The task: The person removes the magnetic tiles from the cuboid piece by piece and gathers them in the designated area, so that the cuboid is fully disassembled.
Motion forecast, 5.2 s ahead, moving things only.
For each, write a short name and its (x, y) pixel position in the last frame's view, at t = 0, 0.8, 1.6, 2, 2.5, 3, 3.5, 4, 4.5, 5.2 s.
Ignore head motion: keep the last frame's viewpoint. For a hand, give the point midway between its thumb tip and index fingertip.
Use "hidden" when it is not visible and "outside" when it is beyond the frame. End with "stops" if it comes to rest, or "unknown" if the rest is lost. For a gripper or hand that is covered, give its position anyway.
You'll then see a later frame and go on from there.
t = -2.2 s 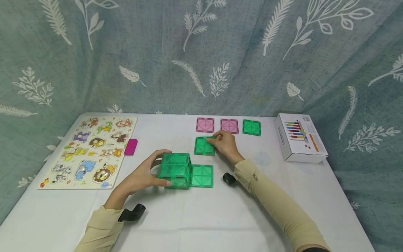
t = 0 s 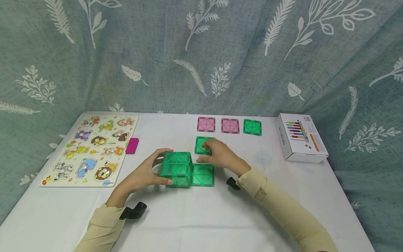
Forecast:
green square magnetic tile: (203, 175) (201, 175) (200, 174) (200, 174) (201, 174) (201, 175) (203, 176) (211, 176) (227, 161) (230, 147)
right hand: (192, 154) (191, 175) (192, 175) (192, 174) (191, 174) (191, 174) (194, 171) (204, 170) (220, 153) (225, 140)

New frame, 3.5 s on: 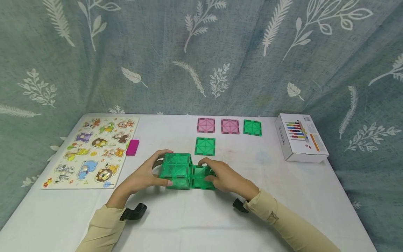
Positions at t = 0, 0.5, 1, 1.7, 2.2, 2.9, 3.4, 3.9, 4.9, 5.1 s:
green square magnetic tile: (203, 177) (211, 177) (226, 162) (230, 147) stops
green square magnetic tile: (175, 165) (175, 165) (175, 165) (175, 165) (175, 165) (175, 165) (177, 165) (180, 162) (185, 162) (184, 162)
green square magnetic tile: (176, 183) (176, 183) (176, 183) (176, 183) (176, 183) (176, 183) (177, 184) (184, 180) (190, 178) (190, 178)
green magnetic tile cuboid: (176, 172) (176, 172) (176, 172) (176, 172) (176, 172) (176, 172) (177, 172) (182, 169) (185, 168) (185, 168)
left hand: (166, 166) (166, 166) (166, 167) (166, 167) (166, 167) (166, 167) (166, 168) (169, 169) (174, 168) (174, 168)
right hand: (194, 172) (204, 170) (220, 154) (225, 140) (225, 139) (225, 140) (226, 139) (205, 147) (183, 154) (183, 154)

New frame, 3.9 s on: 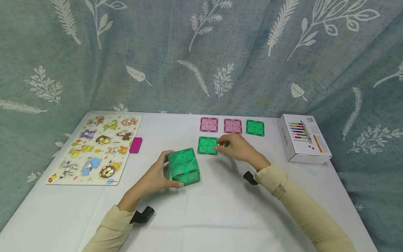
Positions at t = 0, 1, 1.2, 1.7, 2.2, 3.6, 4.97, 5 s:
green square magnetic tile: (183, 161) (188, 160) (187, 160) (188, 161) (188, 159) (192, 164) (195, 166) (195, 166)
green square magnetic tile: (187, 178) (193, 176) (192, 176) (193, 177) (193, 177) stops
left hand: (172, 167) (177, 166) (177, 166) (178, 167) stops
right hand: (208, 146) (186, 153) (186, 153) (186, 155) (186, 154) (186, 164) (188, 169) (188, 169)

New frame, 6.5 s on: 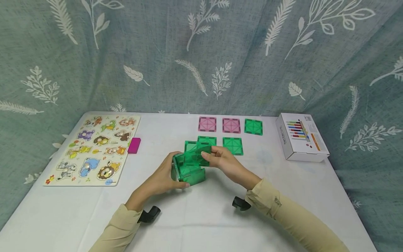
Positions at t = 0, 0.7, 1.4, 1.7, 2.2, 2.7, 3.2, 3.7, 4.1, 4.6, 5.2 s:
green square magnetic tile: (198, 154) (243, 137) (256, 141) (254, 144) (258, 144) stops
green square magnetic tile: hidden (186, 157) (186, 160) (186, 160) (186, 160) (187, 160) (186, 160) (187, 161) (188, 163) (190, 168) (190, 171)
green square magnetic tile: (193, 178) (192, 179) (189, 183) (188, 184) (188, 183) (188, 184) (189, 184) (188, 185) (185, 187) (181, 192) (177, 195)
green magnetic tile cuboid: (188, 169) (189, 169) (187, 172) (187, 172) (187, 172) (187, 173) (187, 174) (187, 174) (186, 176) (185, 180) (183, 185)
left hand: (178, 168) (178, 169) (176, 170) (176, 170) (176, 171) (176, 171) (174, 165) (171, 163) (172, 165) (172, 167) (173, 168)
right hand: (201, 157) (239, 145) (249, 141) (246, 145) (250, 147) (250, 148) (250, 149) (248, 146) (225, 153) (195, 166) (176, 173)

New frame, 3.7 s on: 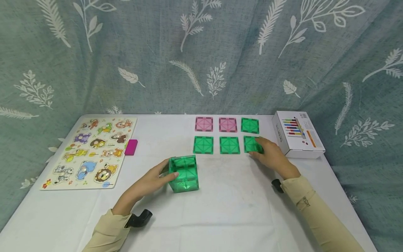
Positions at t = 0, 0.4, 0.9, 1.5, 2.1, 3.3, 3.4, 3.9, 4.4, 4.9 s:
green square magnetic tile: (183, 162) (185, 164) (186, 169) (187, 171) (185, 174) (193, 172) (193, 171) (195, 171) (196, 170) (201, 168)
green square magnetic tile: (185, 185) (182, 187) (178, 192) (174, 195) (172, 198) (172, 199) (172, 199) (174, 199) (173, 200) (171, 205)
green magnetic tile cuboid: (184, 174) (183, 176) (182, 180) (180, 185) (179, 187) (179, 189) (179, 189) (180, 189) (180, 189) (179, 194)
left hand: (168, 164) (169, 165) (168, 168) (170, 169) (168, 172) (168, 172) (167, 172) (168, 173) (168, 175) (169, 178)
right hand: (244, 145) (222, 152) (191, 166) (173, 174) (175, 176) (181, 170) (182, 171) (184, 169) (185, 165) (190, 162)

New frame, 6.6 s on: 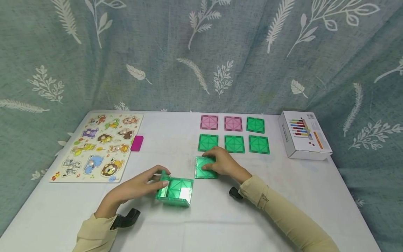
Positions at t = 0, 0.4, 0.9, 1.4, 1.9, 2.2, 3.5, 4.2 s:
green square magnetic tile: (174, 202) (174, 202) (174, 202) (174, 202) (172, 201) (172, 201) (171, 201) (177, 215)
right hand: (194, 161) (194, 161) (195, 160) (184, 163) (164, 191) (159, 201) (162, 207) (166, 220)

